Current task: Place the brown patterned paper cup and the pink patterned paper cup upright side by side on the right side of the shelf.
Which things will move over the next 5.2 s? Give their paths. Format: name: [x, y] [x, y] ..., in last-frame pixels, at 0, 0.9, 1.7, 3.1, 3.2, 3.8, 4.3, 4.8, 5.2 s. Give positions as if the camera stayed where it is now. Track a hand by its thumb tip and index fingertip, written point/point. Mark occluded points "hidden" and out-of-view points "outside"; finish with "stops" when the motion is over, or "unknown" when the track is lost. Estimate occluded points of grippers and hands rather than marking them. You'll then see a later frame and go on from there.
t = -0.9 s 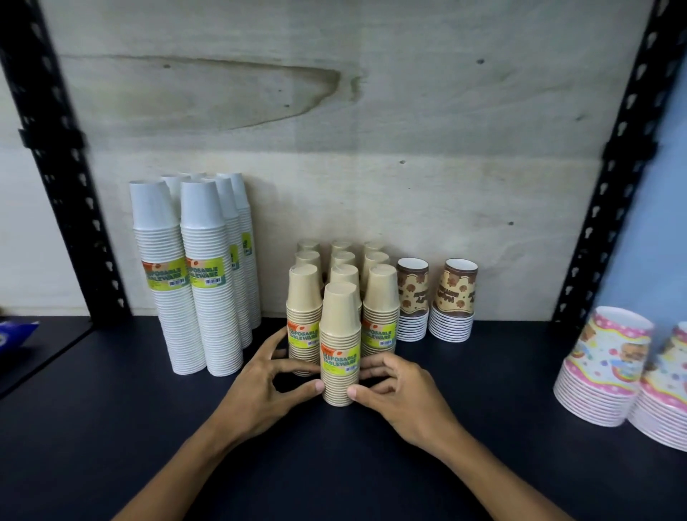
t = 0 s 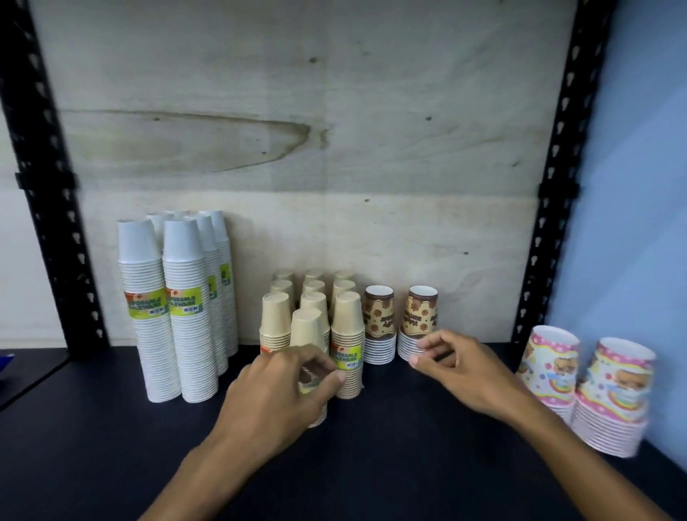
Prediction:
brown patterned paper cup stack: [379, 324] [384, 321] [421, 312] [476, 317] stops
brown patterned paper cup stack: [419, 320] [425, 322] [461, 320] [460, 298] stops
pink patterned paper cup stack: [549, 372] [549, 372] [549, 372] [549, 372] [549, 372] [543, 380] [436, 348] [423, 347] [425, 346]
pink patterned paper cup stack: [614, 395] [614, 395] [614, 395] [614, 395] [614, 395] [617, 397] [498, 355] [471, 346] [471, 347]
left hand: [350, 373]/[337, 375] [385, 308]/[385, 281] [422, 300]/[423, 280] [487, 318]/[481, 284] [524, 339]/[510, 298] [563, 362]/[548, 324] [451, 334]/[442, 300] [436, 333]/[428, 306] [444, 337]/[422, 283]
right hand: [409, 359]/[416, 349] [419, 298]/[427, 288] [451, 301]/[455, 291] [549, 295]/[546, 299] [581, 299]/[576, 306] [611, 368]/[597, 341] [500, 332]/[488, 307] [472, 323]/[459, 297] [473, 329]/[468, 291]

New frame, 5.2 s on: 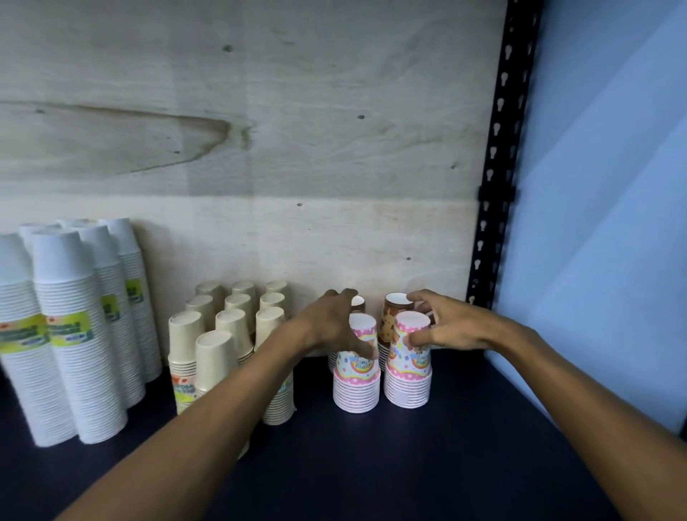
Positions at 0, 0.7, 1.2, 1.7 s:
left hand: [376, 353]/[359, 293] [389, 412]/[316, 337] [386, 412]/[355, 337] [386, 407]/[351, 330]
right hand: [410, 342]/[408, 300] [400, 403]/[399, 344] stops

